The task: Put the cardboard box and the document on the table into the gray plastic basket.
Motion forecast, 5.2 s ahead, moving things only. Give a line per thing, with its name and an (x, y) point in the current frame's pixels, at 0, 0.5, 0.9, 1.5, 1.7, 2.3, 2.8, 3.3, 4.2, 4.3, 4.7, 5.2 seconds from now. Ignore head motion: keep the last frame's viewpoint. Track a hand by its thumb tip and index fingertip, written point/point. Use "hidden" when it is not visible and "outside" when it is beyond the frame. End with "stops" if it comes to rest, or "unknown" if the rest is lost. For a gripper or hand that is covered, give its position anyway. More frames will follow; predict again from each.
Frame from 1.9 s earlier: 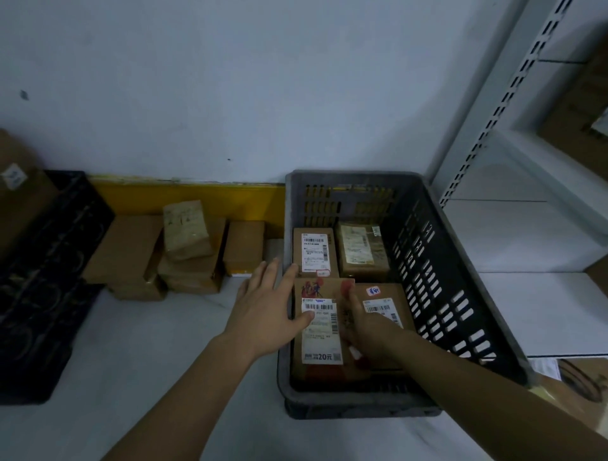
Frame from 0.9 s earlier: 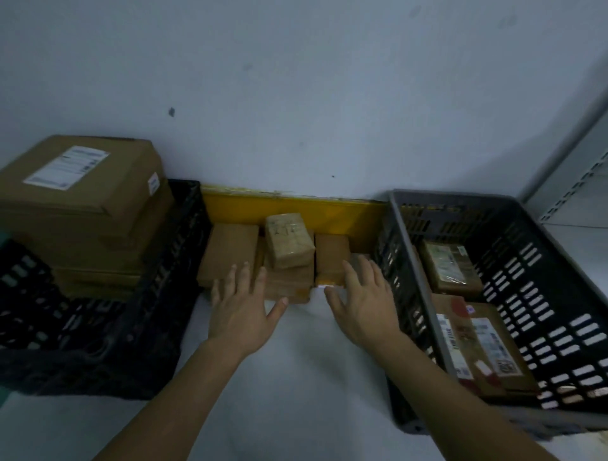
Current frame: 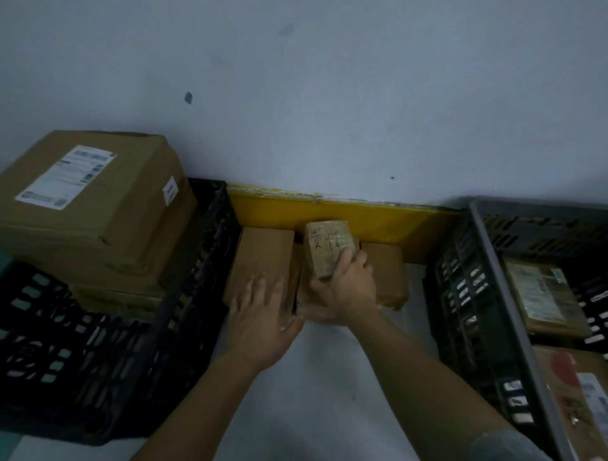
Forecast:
small box wrapped in shiny tape: (331, 248) (330, 262) (330, 266) (418, 285) (529, 301) outside (522, 271) (480, 255) (494, 265) (495, 266) (502, 271) (502, 271)
left hand: (301, 313)/(278, 276) (307, 259)/(315, 261) (320, 265)/(313, 239) (400, 277)/(388, 244) (505, 298)/(472, 243) (586, 346)/(542, 292) (529, 312)/(483, 264) (512, 298)/(468, 260) (425, 293)/(385, 258) (398, 295)/(362, 259) (356, 300)/(329, 267) (358, 309)/(335, 284)
right hand: (311, 282)/(343, 263) (369, 281)/(349, 274) (372, 273)/(378, 254) (418, 308)/(472, 260) (471, 347)/(586, 283) outside (506, 281)/(534, 253) (455, 266)/(489, 252) (487, 242)/(497, 218) (456, 246)/(471, 219) (384, 289)/(405, 265) (357, 292)/(380, 278)

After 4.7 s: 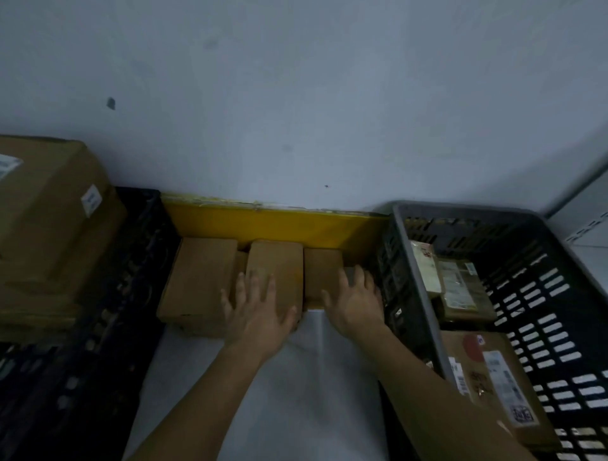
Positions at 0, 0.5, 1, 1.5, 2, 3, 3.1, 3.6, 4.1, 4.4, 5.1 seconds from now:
small cardboard box with blue-and-white label: (323, 276) (324, 272) (339, 266) (328, 267) (321, 274) (343, 255) (344, 255) (493, 292) (526, 277) (484, 264) (470, 267)
left hand: (295, 304)/(270, 273) (300, 313)/(280, 291) (297, 302)/(277, 284) (309, 274)/(303, 258) (301, 279)/(285, 255) (324, 264)/(316, 246) (324, 267)/(317, 248) (484, 314)/(444, 249) (482, 315)/(449, 263) (468, 313)/(430, 263) (456, 301)/(413, 260)
right hand: (323, 291)/(343, 268) (302, 297)/(324, 283) (318, 292)/(344, 270) (324, 303)/(354, 270) (312, 328)/(357, 281) (357, 312)/(378, 278) (359, 313)/(380, 280) (464, 350)/(529, 330) (509, 306)/(552, 283) (472, 282)/(498, 264) (467, 275)/(481, 255)

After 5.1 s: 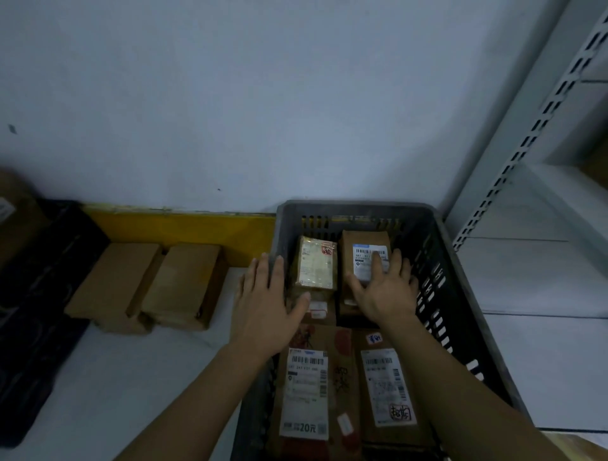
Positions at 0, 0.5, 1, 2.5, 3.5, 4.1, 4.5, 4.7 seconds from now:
cardboard box with yellow tape and red-stamped label: (185, 284) (185, 284) (185, 284) (180, 298) (201, 314) (200, 290) (217, 241) (270, 235)
left hand: (308, 293)/(278, 255) (192, 297)/(168, 266) (121, 331)/(113, 300) (173, 321)/(179, 317) (166, 334)/(172, 319) (162, 316)/(161, 278) (128, 253)/(161, 244) (170, 269)/(185, 239)
right hand: (348, 270)/(378, 251) (250, 262)/(284, 232) (164, 325)/(201, 297) (185, 333)/(181, 317) (193, 349)/(212, 326) (199, 308)/(210, 308) (210, 270)/(209, 270) (264, 273)/(260, 268)

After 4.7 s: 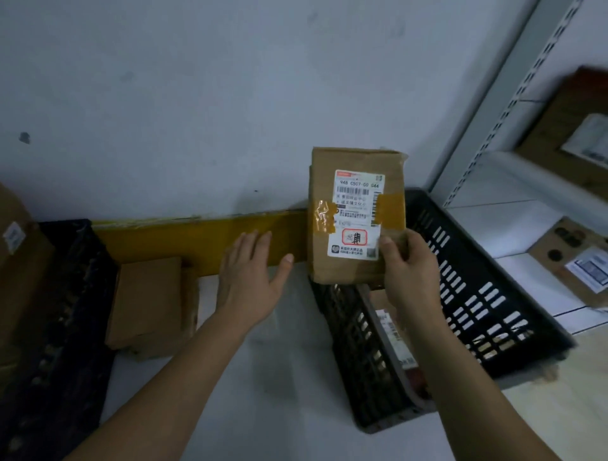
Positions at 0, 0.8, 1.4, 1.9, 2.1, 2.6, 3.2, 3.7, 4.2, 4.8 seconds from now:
cardboard box with yellow tape and red-stamped label: (357, 216) (434, 302) (418, 301) (425, 293) stops
flat cardboard box with white barcode label: (146, 301) (146, 301) (146, 301) (146, 301) (146, 301) (146, 301) (149, 295) (152, 292) (180, 272) (209, 269)
left hand: (287, 255)/(267, 233) (413, 288)/(379, 263) (405, 294)/(375, 268) (375, 300)/(338, 272) (314, 318)/(280, 286) (180, 356)/(148, 336) (188, 322)/(143, 310) (185, 323)/(146, 308) (145, 290)/(168, 294) (176, 289)/(174, 280)
right hand: (386, 238)/(384, 235) (462, 296)/(461, 292) (424, 320)/(441, 275) (413, 287)/(423, 266) (371, 290)/(377, 266) (221, 355)/(242, 313) (200, 332)/(218, 306) (206, 334)/(226, 310) (198, 291)/(225, 283) (231, 288)/(250, 260)

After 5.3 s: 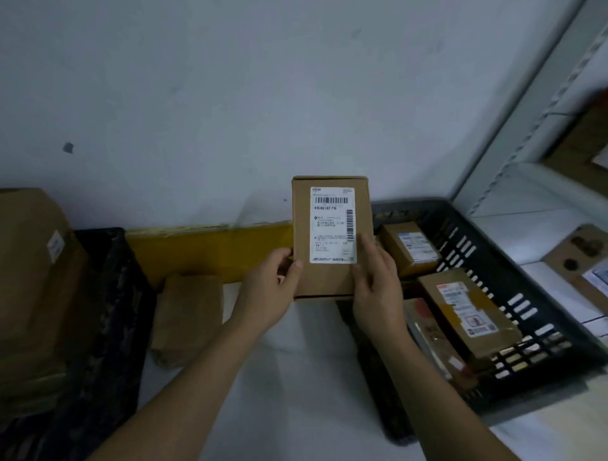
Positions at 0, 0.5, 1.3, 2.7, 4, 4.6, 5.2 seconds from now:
flat cardboard box with white barcode label: (331, 236) (429, 282) (413, 334) (427, 322) stops
worn taped cardboard box with small red-edged sticker: (188, 317) (188, 317) (188, 317) (188, 317) (207, 311) (238, 315) (246, 335)
left hand: (299, 262)/(297, 252) (401, 282)/(378, 257) (419, 314)/(382, 281) (212, 363)/(165, 334) (235, 337)/(194, 317) (209, 344)/(221, 333) (235, 352)/(231, 344)
right hand: (357, 267)/(365, 237) (463, 292)/(454, 270) (440, 372)/(427, 335) (246, 366)/(258, 324) (253, 324)/(266, 304) (239, 324)/(252, 307) (263, 352)/(279, 327)

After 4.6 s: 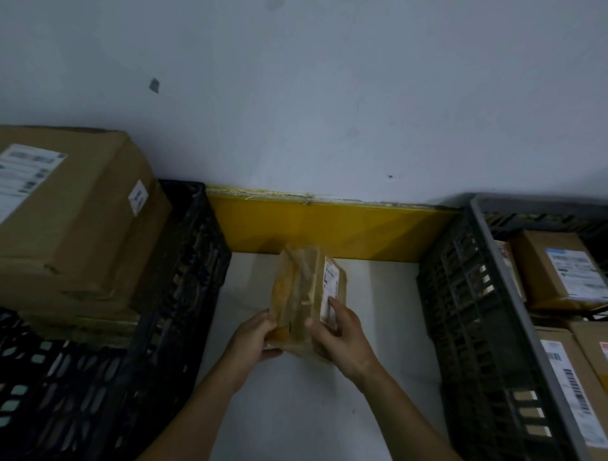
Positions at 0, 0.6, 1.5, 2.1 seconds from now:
worn taped cardboard box with small red-edged sticker: (307, 299) (311, 319) (425, 264) outside
left hand: (272, 324)/(286, 316) (298, 340)/(294, 327) (369, 264)/(363, 253) outside/(548, 298)
right hand: (308, 317)/(324, 297) (327, 346)/(349, 321) (493, 295)/(480, 306) outside

